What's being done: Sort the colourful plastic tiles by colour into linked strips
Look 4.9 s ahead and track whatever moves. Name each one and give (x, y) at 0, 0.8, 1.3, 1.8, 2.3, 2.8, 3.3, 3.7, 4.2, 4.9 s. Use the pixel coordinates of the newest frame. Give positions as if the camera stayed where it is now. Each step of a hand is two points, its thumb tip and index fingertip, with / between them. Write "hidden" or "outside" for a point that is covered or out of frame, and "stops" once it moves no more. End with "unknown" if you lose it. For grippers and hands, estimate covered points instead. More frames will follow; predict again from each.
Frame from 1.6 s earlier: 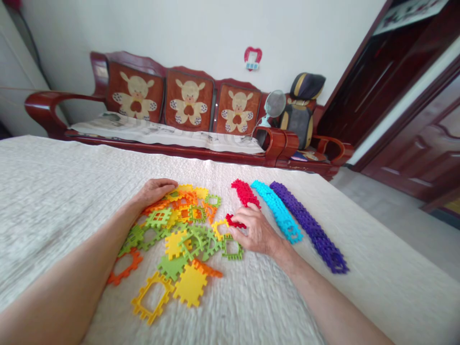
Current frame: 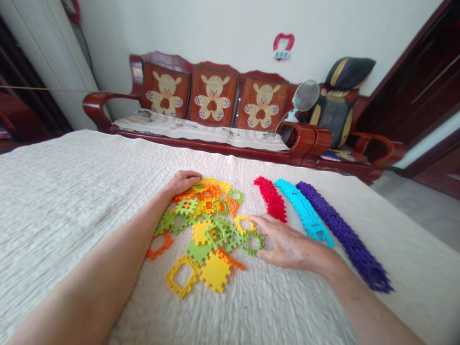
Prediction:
yellow square frame tile: (244, 224) (235, 216) (231, 217) (229, 219) (227, 224) (227, 221) hidden hidden hidden (220, 232)
left hand: (202, 180)/(203, 179) (196, 169)/(195, 169) (188, 177)/(189, 176) (190, 184)/(196, 184) (178, 190)/(185, 189) stops
right hand: (263, 249)/(245, 223) (245, 230)/(236, 217) (245, 231)/(233, 217) (245, 228)/(232, 217) (246, 230)/(231, 220) (245, 228)/(234, 215) (220, 201)/(222, 189) (212, 203)/(212, 188) (219, 204)/(216, 189) (221, 212)/(213, 195)

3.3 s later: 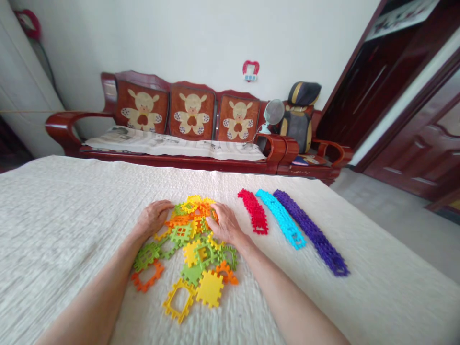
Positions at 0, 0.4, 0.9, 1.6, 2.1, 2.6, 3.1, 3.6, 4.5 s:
green square frame tile: hidden hidden hidden hidden (202, 213) (222, 203) (213, 205) (208, 221) (204, 222)
right hand: (208, 219)/(209, 206) (201, 222)/(200, 207) (208, 222)/(203, 208) (210, 229)/(201, 213) (212, 220)/(199, 204) (228, 208)/(223, 195) (222, 208)/(217, 203) (212, 226)/(207, 218) (183, 254)/(172, 246)

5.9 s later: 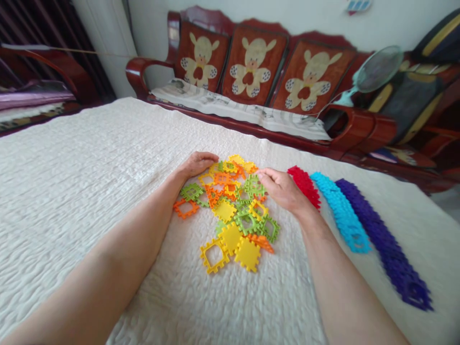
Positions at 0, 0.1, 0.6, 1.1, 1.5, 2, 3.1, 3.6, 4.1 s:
green window tile: (254, 185) (268, 186) (273, 199) (274, 200) (275, 200) (275, 200) (275, 200) hidden hidden
green square frame tile: hidden hidden (244, 195) (243, 195) (268, 178) (281, 188) hidden hidden hidden
right hand: (261, 175)/(253, 179) (271, 178)/(264, 178) (278, 192)/(267, 192) (245, 203)/(237, 186) (275, 175)/(267, 179) (284, 191)/(271, 186) (270, 179)/(264, 171) (266, 231)/(262, 198) (250, 198)/(248, 190)

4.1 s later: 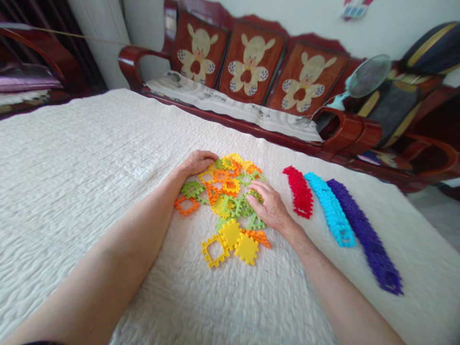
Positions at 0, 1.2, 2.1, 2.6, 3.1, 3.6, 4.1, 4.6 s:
green triangle tile: hidden (253, 223) (277, 168) (274, 177) (273, 178) (276, 162) (275, 166) (275, 166)
left hand: (212, 162)/(218, 160) (213, 162)/(217, 161) (214, 163)/(218, 162) (215, 163)/(218, 162) (215, 163)/(218, 162) (214, 163)/(219, 162) (215, 162)/(219, 161) (223, 166)/(226, 162)
right hand: (248, 196)/(247, 188) (257, 231)/(248, 216) (280, 169)/(277, 172) (286, 181)/(266, 171) (284, 181)/(265, 173) (278, 165)/(277, 159) (253, 176)/(250, 168) (245, 176)/(240, 168)

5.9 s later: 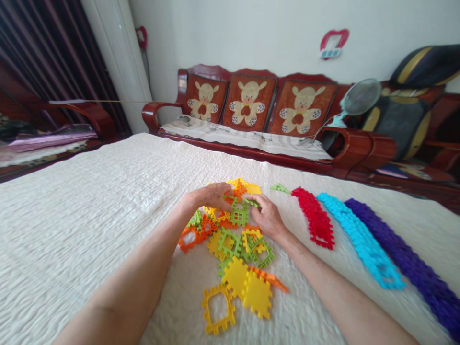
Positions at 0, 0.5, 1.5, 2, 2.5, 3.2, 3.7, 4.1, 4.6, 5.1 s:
green lattice square tile: (194, 219) (194, 219) (194, 219) (194, 219) (194, 219) (194, 219) (180, 211) (173, 194) (247, 194) (252, 211)
solid yellow square tile: (236, 275) (236, 275) (237, 266) (214, 241) (209, 198) hidden hidden hidden hidden hidden
left hand: (229, 209)/(233, 196) (238, 195)/(236, 180) (243, 287)/(250, 274) (227, 223)/(239, 222) (199, 199)/(209, 188) (179, 191)/(183, 182) (181, 218)/(189, 203) (175, 194)/(182, 196) (242, 192)/(241, 190) (209, 215)/(211, 214)
right hand: (255, 208)/(245, 199) (266, 211)/(254, 196) (281, 244)/(270, 233) (280, 242)/(270, 234) (276, 241)/(268, 235) stops

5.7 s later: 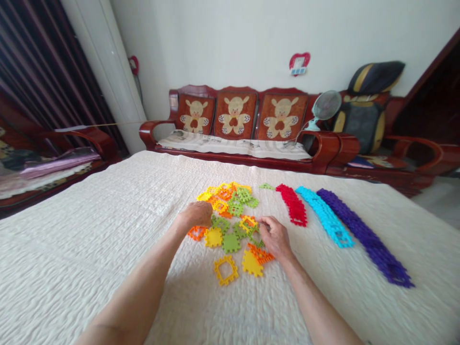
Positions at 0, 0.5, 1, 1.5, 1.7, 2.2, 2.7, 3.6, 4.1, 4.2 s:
solid green square tile: (231, 243) (231, 243) (231, 243) (231, 243) (231, 243) (236, 239) (237, 235) (242, 198) (238, 204) (238, 204)
green cutout tile: (221, 225) (221, 225) (222, 225) (227, 210) (235, 198) hidden hidden hidden hidden hidden
left hand: (205, 223)/(207, 224) (222, 204)/(226, 198) (229, 228)/(221, 219) (225, 217)/(223, 212) (235, 204)/(233, 195) (239, 254)/(241, 225) (235, 246)/(246, 220) (238, 208)/(244, 191) (254, 239)/(258, 230) (253, 237)/(256, 228)

